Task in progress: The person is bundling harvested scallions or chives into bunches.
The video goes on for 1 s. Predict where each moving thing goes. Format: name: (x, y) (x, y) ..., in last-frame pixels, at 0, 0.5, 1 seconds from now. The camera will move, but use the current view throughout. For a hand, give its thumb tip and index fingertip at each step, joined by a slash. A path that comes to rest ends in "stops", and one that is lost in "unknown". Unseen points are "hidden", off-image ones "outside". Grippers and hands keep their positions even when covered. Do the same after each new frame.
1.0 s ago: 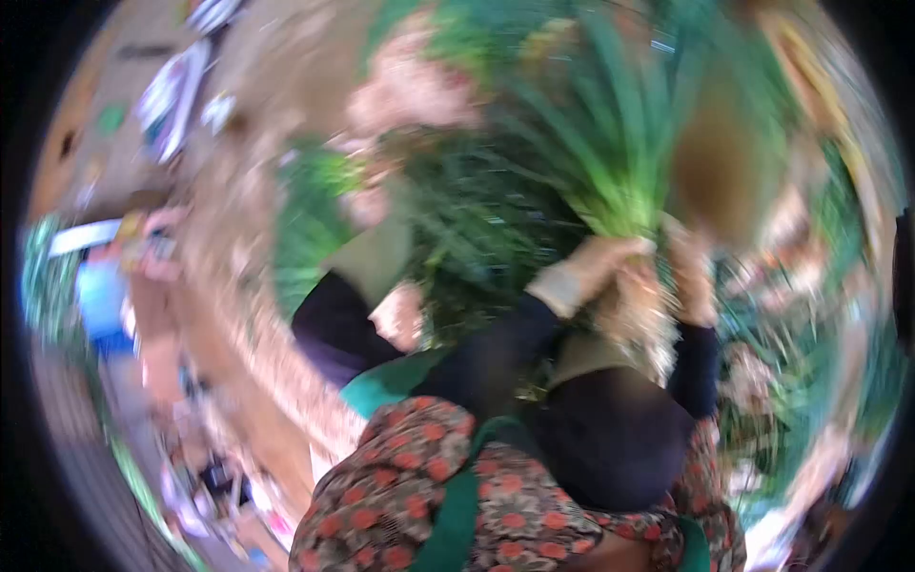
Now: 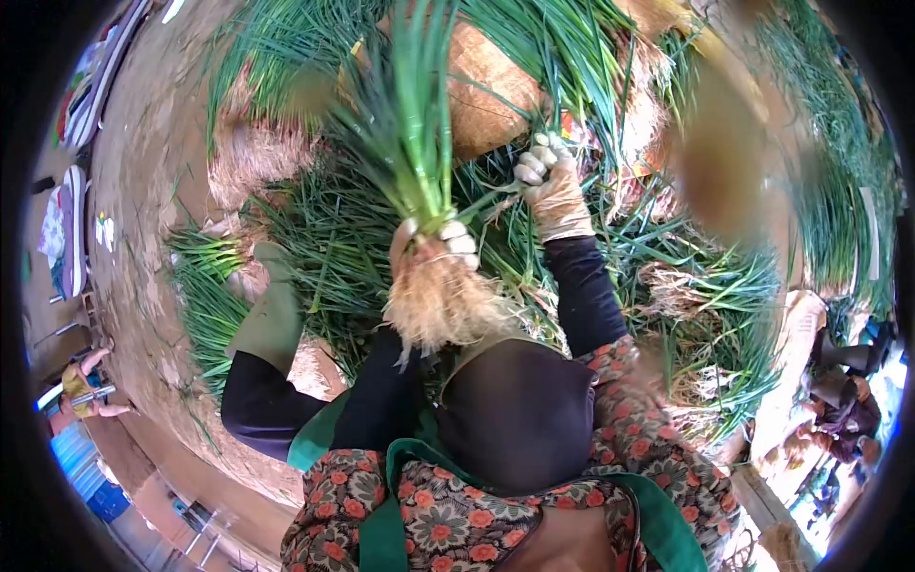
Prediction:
bunch of green scallions with roots: (422, 193) (440, 177) (442, 189)
single scallion stalk: hidden (624, 104) (498, 117)
left hand: (407, 222)/(449, 214) (436, 210)/(474, 196) (447, 211)/(480, 213)
right hand: (549, 135)/(542, 145) (617, 161)/(622, 161) (516, 183)/(508, 192)

